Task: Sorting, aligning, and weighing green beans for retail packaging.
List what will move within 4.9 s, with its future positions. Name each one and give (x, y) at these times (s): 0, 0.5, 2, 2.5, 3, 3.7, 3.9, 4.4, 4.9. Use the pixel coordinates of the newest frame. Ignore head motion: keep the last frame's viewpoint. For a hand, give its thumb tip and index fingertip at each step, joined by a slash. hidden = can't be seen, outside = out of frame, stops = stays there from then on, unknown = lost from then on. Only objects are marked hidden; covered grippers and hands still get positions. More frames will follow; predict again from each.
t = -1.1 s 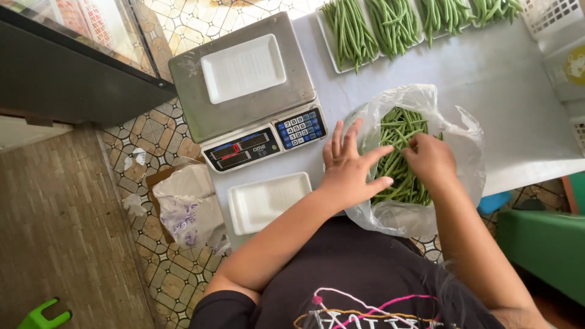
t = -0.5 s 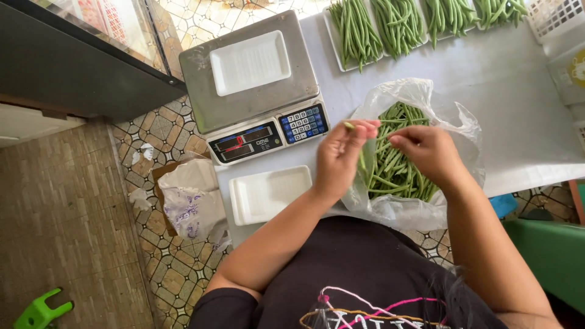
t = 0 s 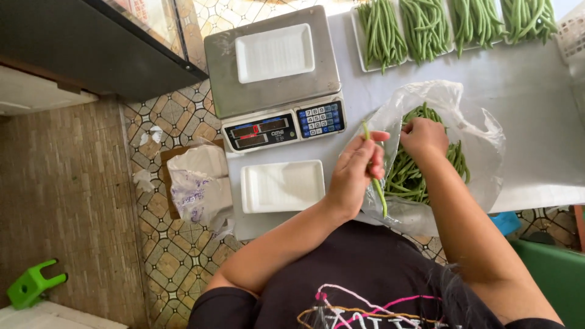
bunch of green beans: (375, 174) (411, 169) (368, 151) (387, 164) (399, 157) (365, 151) (343, 144) (364, 155) (382, 156)
left hand: (365, 140)/(382, 137) (418, 152)/(428, 141) (358, 128)/(369, 121) (381, 136)/(393, 132) (392, 126)/(402, 126) (354, 120)/(362, 111) (333, 113)/(343, 108) (361, 128)/(372, 128) (374, 132)/(383, 128)
right hand: (402, 132)/(406, 139) (431, 137)/(433, 137) (412, 172)/(405, 163) (417, 130)/(424, 126) (414, 192)/(423, 198) (410, 184)/(406, 179) (433, 163)/(431, 156) (430, 178)/(428, 179) (392, 179)/(391, 178)

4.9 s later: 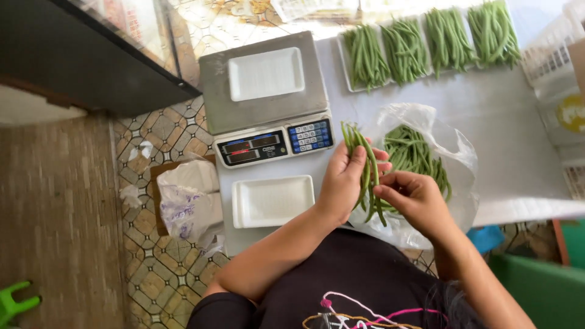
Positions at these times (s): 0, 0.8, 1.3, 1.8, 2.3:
bunch of green beans: (367, 170) (248, 90) (257, 78) (256, 79) (267, 78)
left hand: (359, 147)/(368, 144) (236, 94)/(238, 85) (241, 85)/(243, 77) (247, 93)/(241, 74) (260, 103)/(253, 71)
right hand: (377, 192)/(376, 190) (275, 106)/(277, 108) (280, 82)/(277, 78) (267, 82)/(262, 72) (266, 72)/(264, 53)

